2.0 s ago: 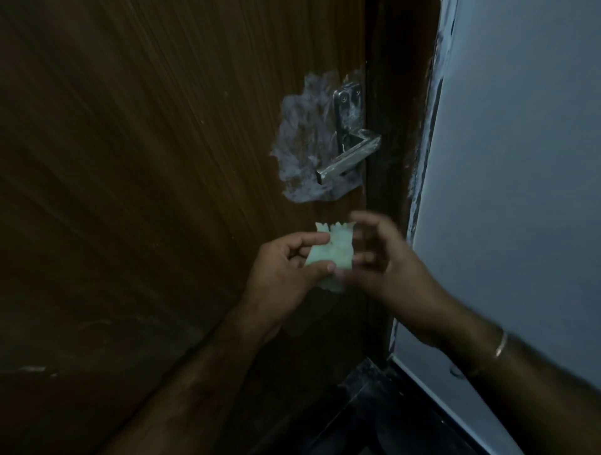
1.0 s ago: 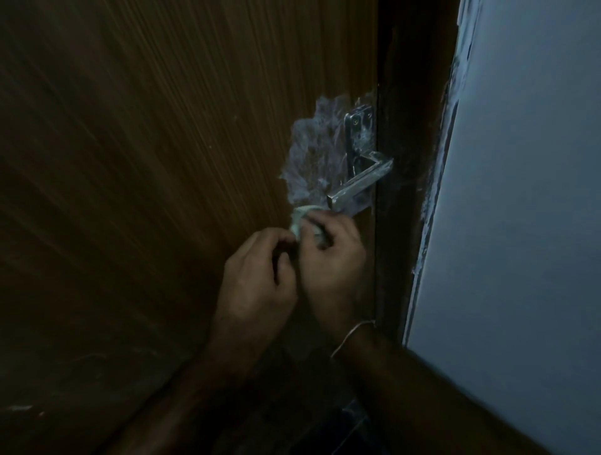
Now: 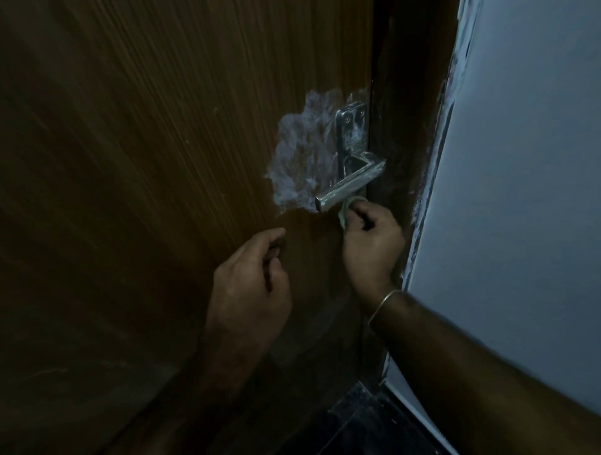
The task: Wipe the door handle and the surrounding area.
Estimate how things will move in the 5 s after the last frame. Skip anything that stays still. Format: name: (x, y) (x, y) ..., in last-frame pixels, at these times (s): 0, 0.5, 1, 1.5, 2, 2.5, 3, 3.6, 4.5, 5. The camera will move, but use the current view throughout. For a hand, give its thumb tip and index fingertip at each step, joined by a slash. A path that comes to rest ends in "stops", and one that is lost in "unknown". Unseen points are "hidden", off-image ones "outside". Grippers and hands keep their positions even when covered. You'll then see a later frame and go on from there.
small light green cloth: (348, 209) (328, 219) (274, 217) (278, 196) (291, 234) (324, 220) (331, 190) (313, 213) (374, 172) (378, 162)
left hand: (277, 256)/(283, 222) (281, 256)/(286, 221) (255, 259)/(264, 221) (252, 250)/(247, 197) (271, 225)/(272, 181) (290, 218)/(296, 193) (313, 208)/(321, 195) (307, 231)/(325, 202) (338, 188)/(346, 167) (327, 201)/(349, 170)
right hand: (356, 212)/(361, 199) (336, 224)/(334, 210) (271, 246)/(271, 215) (268, 242)/(274, 195) (284, 236)/(285, 219) (327, 224)/(323, 208) (362, 203)/(341, 184) (326, 222)/(317, 224) (377, 177)/(376, 162) (397, 161)/(392, 147)

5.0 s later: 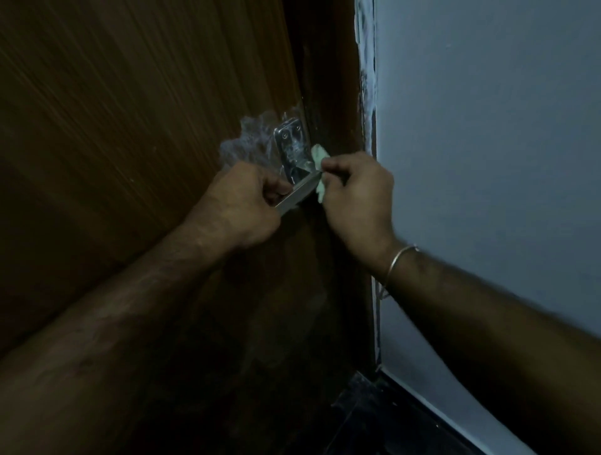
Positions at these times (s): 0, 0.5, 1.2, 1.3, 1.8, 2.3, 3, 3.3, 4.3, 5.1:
small light green cloth: (319, 169) (297, 164) (273, 213) (250, 280) (276, 269) (281, 257) (284, 265) (288, 261) (252, 283) (254, 282)
left hand: (276, 211)/(294, 180) (287, 198)/(291, 175) (272, 199)/(298, 185) (255, 198)/(276, 186) (270, 266)/(275, 263) (263, 263)/(277, 251) (258, 256)/(248, 262) (263, 227)/(283, 229) (265, 220)/(248, 239) (287, 224)/(280, 231)
right hand: (335, 167)/(329, 154) (313, 162)/(305, 158) (282, 228)/(267, 222) (262, 259)/(248, 261) (302, 262)/(309, 231) (288, 274)/(286, 257) (292, 228)/(293, 237) (296, 209)/(302, 206) (194, 372)/(245, 262) (259, 295)/(260, 236)

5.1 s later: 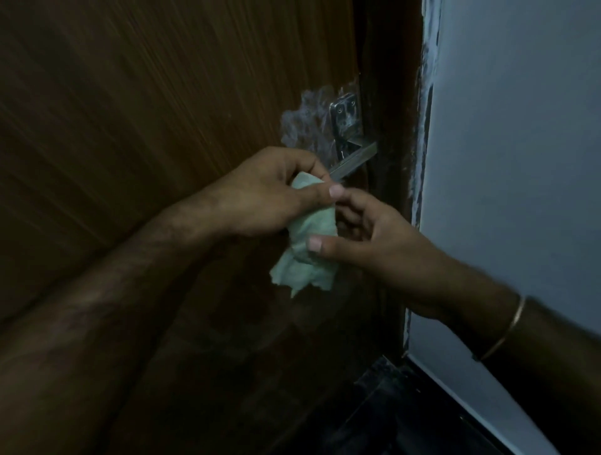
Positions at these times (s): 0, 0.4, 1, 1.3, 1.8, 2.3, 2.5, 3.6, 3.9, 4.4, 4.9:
small light green cloth: (308, 236) (328, 245) (395, 92) (343, 103) (321, 92) (322, 108) (320, 106) (318, 104) (318, 73) (298, 106) (269, 118)
left hand: (342, 186)/(335, 193) (349, 195)/(341, 163) (325, 147)/(323, 127) (325, 175)/(327, 161) (332, 181)/(330, 174) (329, 179)/(330, 173) (329, 177)/(329, 172) (328, 179)/(329, 174) (313, 183)/(313, 171) (283, 168)/(283, 137) (261, 189)/(262, 154)
right hand: (314, 245)/(314, 199) (335, 227)/(320, 222) (394, 97)/(395, 91) (344, 121)/(344, 115) (334, 100)/(326, 96) (334, 115)/(320, 103) (333, 116)/(322, 109) (326, 94)/(322, 84) (327, 76)/(325, 62) (300, 112)/(300, 92) (280, 141)/(270, 128)

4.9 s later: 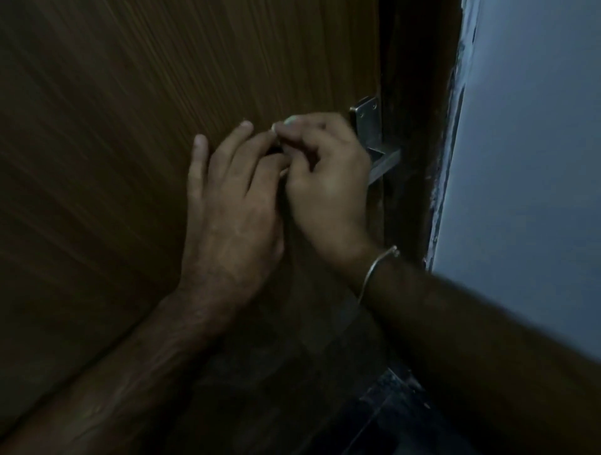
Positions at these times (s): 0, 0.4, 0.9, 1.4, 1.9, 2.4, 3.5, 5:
small light green cloth: (287, 123) (320, 171) (336, 194) (340, 184) (353, 164) (364, 198) (374, 83) (395, 171)
left hand: (279, 203)/(279, 163) (280, 219)/(279, 157) (310, 209)/(316, 145) (339, 185)/(326, 140) (347, 192)/(333, 145) (346, 202)/(336, 155) (371, 188)/(361, 174) (363, 190)/(351, 176)
right hand: (299, 148)/(288, 134) (283, 213)/(299, 167) (311, 234)/(322, 190) (312, 230)/(317, 193) (328, 209)/(344, 168) (358, 219)/(357, 194) (382, 117)/(376, 104) (408, 222)/(398, 183)

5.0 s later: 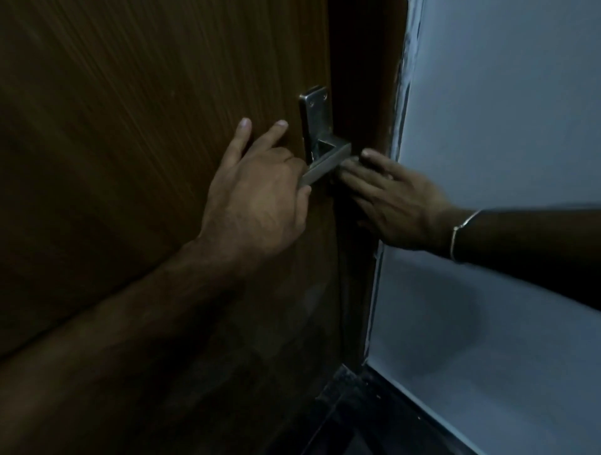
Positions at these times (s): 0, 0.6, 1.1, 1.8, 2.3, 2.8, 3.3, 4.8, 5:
small light green cloth: (346, 165) (323, 205) (361, 172) (313, 158) (291, 105) (315, 75) (297, 97) (300, 206) (308, 200)
left hand: (313, 181)/(300, 167) (312, 184)/(300, 164) (313, 183)/(311, 171) (268, 125)/(303, 171) (296, 179)/(299, 165) (295, 182)/(297, 168) (294, 182)/(295, 166) (300, 180)/(304, 163) (301, 182)/(306, 164)
right hand: (359, 217)/(349, 177) (324, 209)/(326, 197) (358, 168)/(371, 147) (325, 152)/(318, 141) (308, 114)/(295, 102) (321, 83)/(317, 75) (322, 112)/(306, 94) (307, 192)/(310, 179) (317, 187)/(323, 179)

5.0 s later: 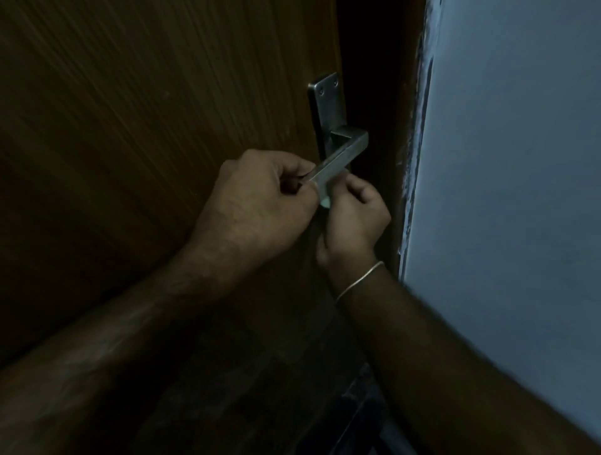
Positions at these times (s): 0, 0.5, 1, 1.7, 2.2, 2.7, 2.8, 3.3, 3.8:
small light green cloth: (325, 197) (336, 181) (347, 183) (324, 127) (310, 145) (365, 99) (362, 199) (316, 198) (332, 177)
left hand: (316, 180)/(321, 159) (318, 180)/(325, 158) (316, 179)/(322, 159) (314, 180)/(316, 161) (313, 176)/(311, 153) (311, 172)/(313, 146) (315, 171)/(316, 139) (335, 199)/(323, 174) (335, 213)/(321, 178)
right hand: (333, 183)/(340, 173) (351, 162)/(353, 142) (356, 153)/(352, 137) (348, 129)/(332, 119) (325, 140)/(312, 133) (366, 99)/(362, 89) (370, 176)/(367, 164) (319, 182)/(316, 169) (346, 159)/(349, 142)

